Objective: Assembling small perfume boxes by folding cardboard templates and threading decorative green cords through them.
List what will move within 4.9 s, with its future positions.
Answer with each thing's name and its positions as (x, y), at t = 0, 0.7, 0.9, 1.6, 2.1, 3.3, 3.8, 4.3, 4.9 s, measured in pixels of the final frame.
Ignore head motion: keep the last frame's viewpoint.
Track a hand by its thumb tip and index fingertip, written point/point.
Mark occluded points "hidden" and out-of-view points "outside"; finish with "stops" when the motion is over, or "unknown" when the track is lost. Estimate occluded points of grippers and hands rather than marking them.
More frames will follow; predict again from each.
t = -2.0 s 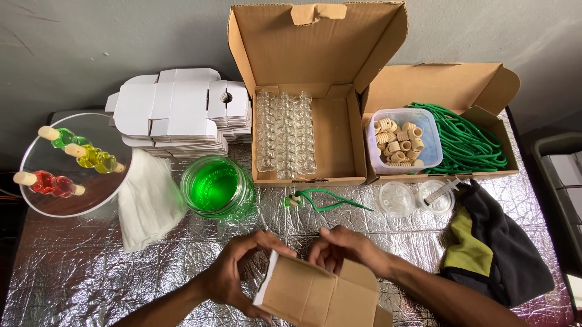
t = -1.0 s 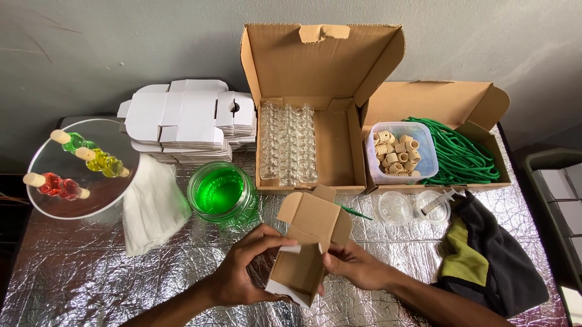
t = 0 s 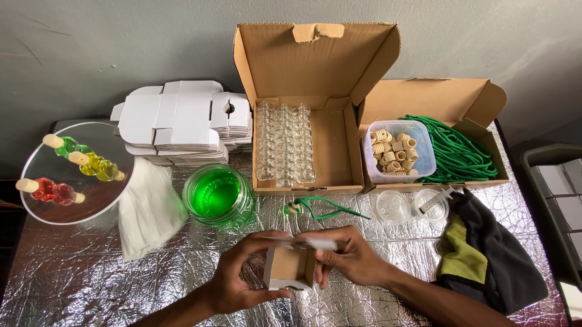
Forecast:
small white cardboard box: (292, 264) (288, 260) (284, 251) (300, 282) (301, 248) (317, 208) stops
small perfume bottle with green cord: (294, 209) (294, 209) (294, 209) (294, 209) (348, 216) (338, 243) (310, 254) (304, 249) (309, 268)
left hand: (287, 297)/(280, 242) (290, 289)/(270, 221) (290, 276)/(267, 217) (291, 294)/(302, 255) (293, 273)/(267, 244) (316, 272)/(307, 246) (309, 274)/(311, 251) (302, 265)/(310, 258) (314, 283)/(313, 275)
right hand: (313, 256)/(297, 241) (306, 286)/(296, 233) (319, 272)/(306, 214) (311, 230)/(306, 196) (360, 206)/(345, 212) (369, 248)/(349, 256) (343, 242)/(323, 243) (318, 269)/(324, 243) (318, 282)/(324, 275)

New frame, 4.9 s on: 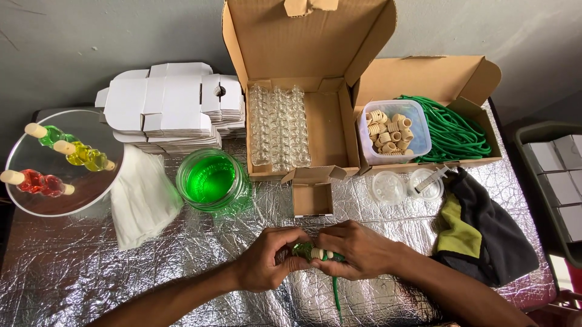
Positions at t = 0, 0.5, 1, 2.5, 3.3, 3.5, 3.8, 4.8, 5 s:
small perfume bottle with green cord: (308, 252) (306, 239) (303, 232) (310, 201) (311, 198) (313, 198) (313, 200) (294, 224) (297, 225)
left hand: (314, 266)/(312, 258) (308, 252)/(306, 245) (303, 242)/(312, 231) (303, 214)/(304, 187) (305, 218)/(311, 202) (306, 220)/(313, 205) (307, 222)/(310, 204) (298, 240)/(298, 211) (301, 240)/(303, 213)
right hand: (317, 265)/(323, 258) (324, 246)/(322, 244) (331, 219)/(334, 234) (330, 202)/(330, 202) (328, 202)/(330, 201) (331, 198)/(336, 201) (341, 193)/(334, 203) (329, 228)/(327, 220) (314, 232)/(312, 220)

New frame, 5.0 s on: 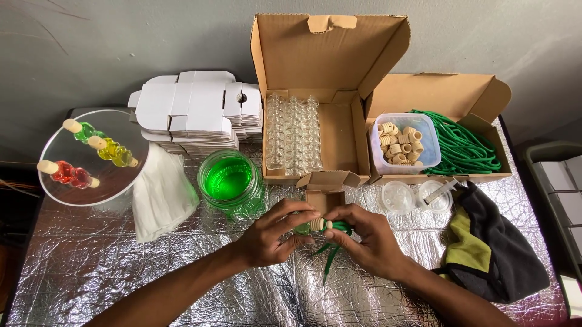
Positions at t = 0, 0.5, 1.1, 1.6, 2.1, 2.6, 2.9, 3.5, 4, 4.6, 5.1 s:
small perfume bottle with green cord: (310, 225) (310, 223) (312, 225) (314, 232) (317, 241) (322, 249) (323, 252) (316, 237) (311, 228) (325, 204) (326, 206)
left hand: (313, 241)/(316, 215) (306, 231)/(314, 216) (305, 231)/(317, 221) (306, 238)/(318, 230) (308, 245)/(321, 240) (312, 251)/(325, 249) (311, 254)/(325, 253) (314, 245)/(323, 229) (309, 240)/(310, 218) (313, 229)/(317, 205) (313, 227)/(318, 210)
right hand: (326, 234)/(324, 223) (332, 230)/(328, 223) (338, 221)/(332, 211) (336, 224)/(328, 217) (337, 239)/(327, 228) (336, 243)/(325, 239) (335, 249)/(326, 244) (329, 233)/(332, 237) (325, 240)/(328, 240) (333, 216)/(340, 230) (342, 206)/(345, 201)

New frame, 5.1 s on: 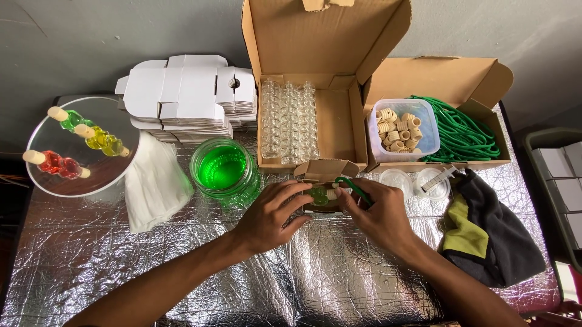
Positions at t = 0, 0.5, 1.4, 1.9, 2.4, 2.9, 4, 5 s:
left hand: (309, 216)/(315, 199) (312, 222)/(299, 210) (308, 217)/(302, 212) (301, 216)/(307, 213) (306, 218)/(314, 195) (306, 216)/(316, 206) (304, 214)/(312, 212) (313, 222)/(313, 203)
right hand: (339, 195)/(342, 189) (333, 201)/(338, 183) (338, 196)/(335, 188) (327, 211)/(324, 198) (332, 210)/(325, 198) (337, 202)/(332, 194) (325, 204)/(314, 193) (335, 209)/(326, 197)

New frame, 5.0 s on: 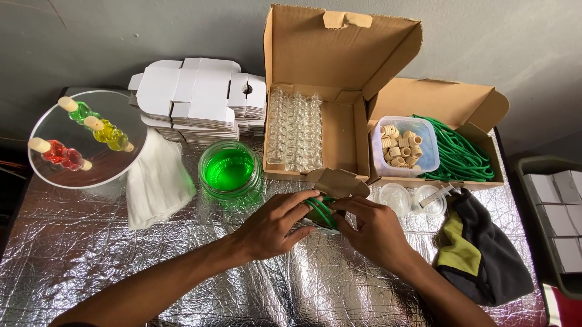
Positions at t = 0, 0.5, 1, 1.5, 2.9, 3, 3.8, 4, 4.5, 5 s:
left hand: (315, 230)/(316, 210) (318, 231)/(315, 210) (320, 232)/(312, 209) (320, 231)/(313, 213) (309, 227)/(317, 210) (309, 227)/(318, 210) (308, 226)/(321, 209) (311, 228)/(322, 212) (311, 231)/(308, 221) (311, 225)/(318, 210)
right hand: (338, 218)/(330, 205) (333, 220)/(332, 211) (333, 223)/(336, 214) (332, 220)/(334, 207) (326, 232)/(319, 218) (329, 230)/(318, 221) (320, 239)/(322, 231) (320, 240)/(324, 230) (329, 233)/(331, 227) (331, 223)/(326, 220)

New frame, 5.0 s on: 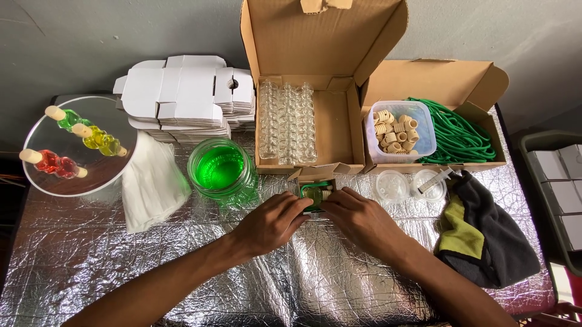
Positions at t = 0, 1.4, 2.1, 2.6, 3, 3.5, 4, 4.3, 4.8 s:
left hand: (307, 217)/(314, 202) (301, 209)/(293, 180) (302, 212)/(295, 183) (299, 212)/(296, 185) (300, 211)/(299, 184) (300, 212)/(301, 186) (303, 211)/(305, 181) (302, 213)/(309, 188) (303, 210)/(312, 188)
right hand: (327, 215)/(322, 212) (327, 211)/(338, 177) (325, 217)/(333, 175) (325, 207)/(331, 168) (345, 185)/(334, 172) (344, 180)/(332, 175) (342, 211)/(328, 194) (330, 212)/(322, 187) (327, 205)/(321, 189)

